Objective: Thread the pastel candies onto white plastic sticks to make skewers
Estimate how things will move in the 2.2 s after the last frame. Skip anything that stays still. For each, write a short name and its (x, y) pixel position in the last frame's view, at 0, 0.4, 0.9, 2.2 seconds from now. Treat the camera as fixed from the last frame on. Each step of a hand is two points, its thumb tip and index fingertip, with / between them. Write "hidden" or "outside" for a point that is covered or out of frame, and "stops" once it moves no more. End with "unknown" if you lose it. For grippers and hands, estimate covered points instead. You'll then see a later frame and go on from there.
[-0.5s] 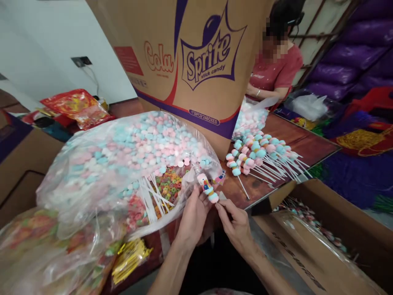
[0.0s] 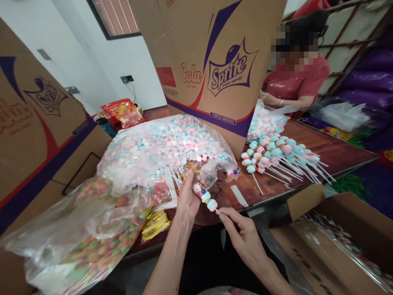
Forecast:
pastel candy skewer: (206, 197) (199, 191) (194, 185) (197, 183)
clear printed candy wrapper: (200, 192) (196, 187) (192, 181) (194, 179)
left hand: (195, 169)/(196, 175) (190, 166)/(193, 174) (191, 166)/(194, 176) (190, 162)/(194, 171)
right hand: (222, 215)/(215, 213) (212, 205)/(206, 202) (205, 196)/(198, 194) (207, 193)/(203, 199)

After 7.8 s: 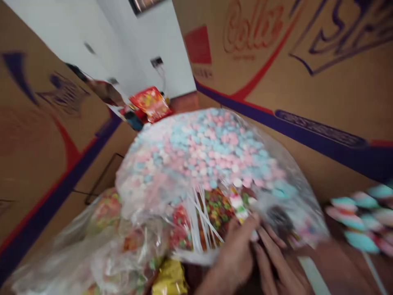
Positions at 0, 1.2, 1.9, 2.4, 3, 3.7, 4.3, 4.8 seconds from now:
pastel candy skewer: (242, 213) outside (244, 282) (238, 288) (239, 292) (244, 291) (235, 271) (230, 263)
clear printed candy wrapper: (239, 206) (242, 294) (241, 275) (233, 276) (237, 283) (237, 283) (228, 262) (227, 257)
left hand: (252, 208)/(259, 212) (244, 262)/(250, 266) (226, 239)/(244, 263) (214, 234)/(231, 251) (229, 258)/(240, 262) (241, 256)/(247, 269) (250, 272)/(254, 276) (268, 294)/outside
right hand: (256, 250)/(253, 233) outside outside/(246, 289) outside outside/(242, 288) outside outside/(248, 288) outside

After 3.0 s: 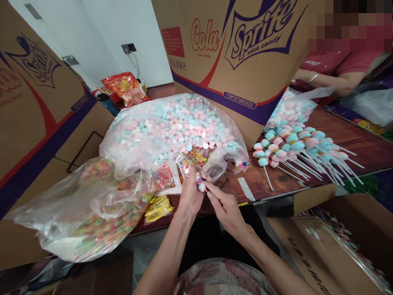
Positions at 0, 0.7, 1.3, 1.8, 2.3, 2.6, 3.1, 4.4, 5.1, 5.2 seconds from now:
pastel candy skewer: (199, 181) (202, 182) (197, 176) (195, 172) (199, 168) (198, 169) (197, 168) (190, 167) stops
clear printed candy wrapper: (198, 178) (198, 180) (194, 173) (193, 170) (197, 166) (197, 167) (196, 168) (190, 167) stops
left hand: (193, 163)/(200, 170) (200, 163)/(204, 174) (204, 168)/(207, 177) (211, 173)/(213, 182) (199, 174)/(200, 177) (201, 175)/(200, 177) (201, 179)/(200, 185) (202, 180)/(197, 176) (201, 191)/(202, 195) (200, 191)/(201, 194)
right hand: (210, 193)/(201, 181) (209, 192)/(208, 195) (207, 186)/(205, 186) (208, 191)/(202, 190) (211, 187)/(206, 187) (211, 188)/(206, 189) (207, 188)/(202, 186) (208, 193)/(203, 198) stops

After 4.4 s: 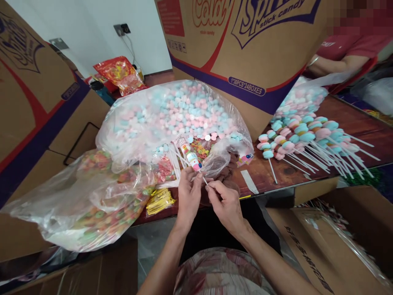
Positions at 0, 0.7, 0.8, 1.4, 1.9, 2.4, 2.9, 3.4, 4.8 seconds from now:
pastel candy skewer: (192, 159) (193, 160) (193, 162) (188, 165) (184, 167) (170, 173) (110, 179) (146, 175) (201, 170)
clear printed candy wrapper: (192, 159) (193, 160) (193, 162) (188, 165) (184, 167) (169, 171) (108, 177) (146, 174) (201, 170)
left hand: (204, 173)/(199, 169) (204, 184)/(205, 188) (202, 184)/(203, 187) (199, 171)/(202, 172) (198, 177)/(204, 173) (171, 185)/(179, 186) (126, 191)/(129, 196) (147, 188)/(151, 193) (200, 183)/(199, 185)
right hand: (210, 186)/(206, 191) (210, 185)/(206, 191) (209, 185)/(206, 190) (206, 192)/(206, 202) (200, 187)/(200, 194) (179, 191)/(188, 200) (168, 207)/(173, 222) (181, 168)/(180, 170) (203, 182)/(201, 184)

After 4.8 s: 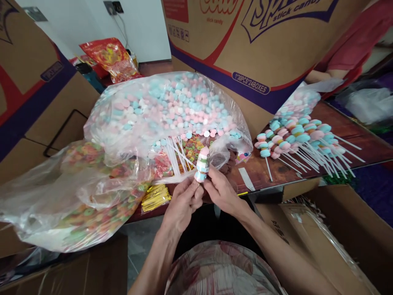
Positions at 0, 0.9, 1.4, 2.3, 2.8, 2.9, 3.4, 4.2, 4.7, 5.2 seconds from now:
pastel candy skewer: (202, 166) (200, 162) (198, 160) (208, 200) (236, 175) (251, 175) (382, 204) hidden hidden hidden
clear printed candy wrapper: (202, 166) (200, 162) (198, 160) (208, 202) (236, 175) (251, 175) (382, 204) hidden hidden hidden
gold twist tie: hidden (203, 177) (198, 177) (226, 189) (246, 197) (258, 197) hidden hidden hidden hidden
brown cloth: (226, 176) (226, 176) (226, 176) (226, 176) (226, 176) (226, 176) (234, 180) (220, 182) (246, 174) (252, 173)
left hand: (202, 179)/(199, 181) (198, 176)/(198, 176) (199, 174)/(197, 177) (192, 172)/(208, 177) (249, 192)/(247, 182) (260, 192)/(256, 180) (225, 163)/(225, 156) (219, 157)/(220, 153) (244, 153)/(242, 149) (240, 142)/(237, 147)
right hand: (204, 179)/(202, 181) (199, 179)/(203, 183) (206, 181)/(195, 175) (215, 173)/(214, 179) (244, 193)/(243, 199) (253, 197)/(248, 200) (353, 202)/(336, 197) (220, 171)/(220, 175) (258, 171)/(251, 172) (260, 168)/(253, 168)

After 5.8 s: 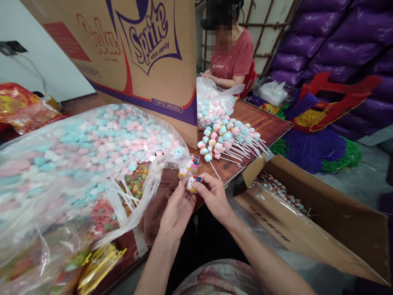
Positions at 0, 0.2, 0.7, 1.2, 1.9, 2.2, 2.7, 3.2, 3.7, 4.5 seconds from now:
clear printed candy wrapper: (191, 183) (189, 184) (183, 186) (179, 185) (178, 182) (173, 180) (170, 185) (172, 187) (172, 190) (167, 186)
pastel candy skewer: (204, 152) (204, 152) (204, 152) (204, 152) (205, 152) (203, 166) (203, 191) (198, 193) (191, 196) (176, 192)
left hand: (183, 182)/(188, 180) (189, 181)/(186, 178) (183, 180)/(181, 179) (176, 180)/(177, 184) (167, 179)/(167, 183) (159, 180)/(162, 182) (159, 177)/(162, 179) (161, 180)/(165, 184) (160, 183)/(163, 182) (168, 182)/(175, 182)
right hand: (194, 182)/(196, 188) (198, 180)/(201, 193) (197, 180)/(206, 194) (193, 182)/(197, 188) (212, 165)/(211, 165) (219, 177)/(215, 178) (226, 194)/(220, 195) (222, 196)/(215, 197) (210, 200)/(212, 211) (188, 200)/(194, 211)

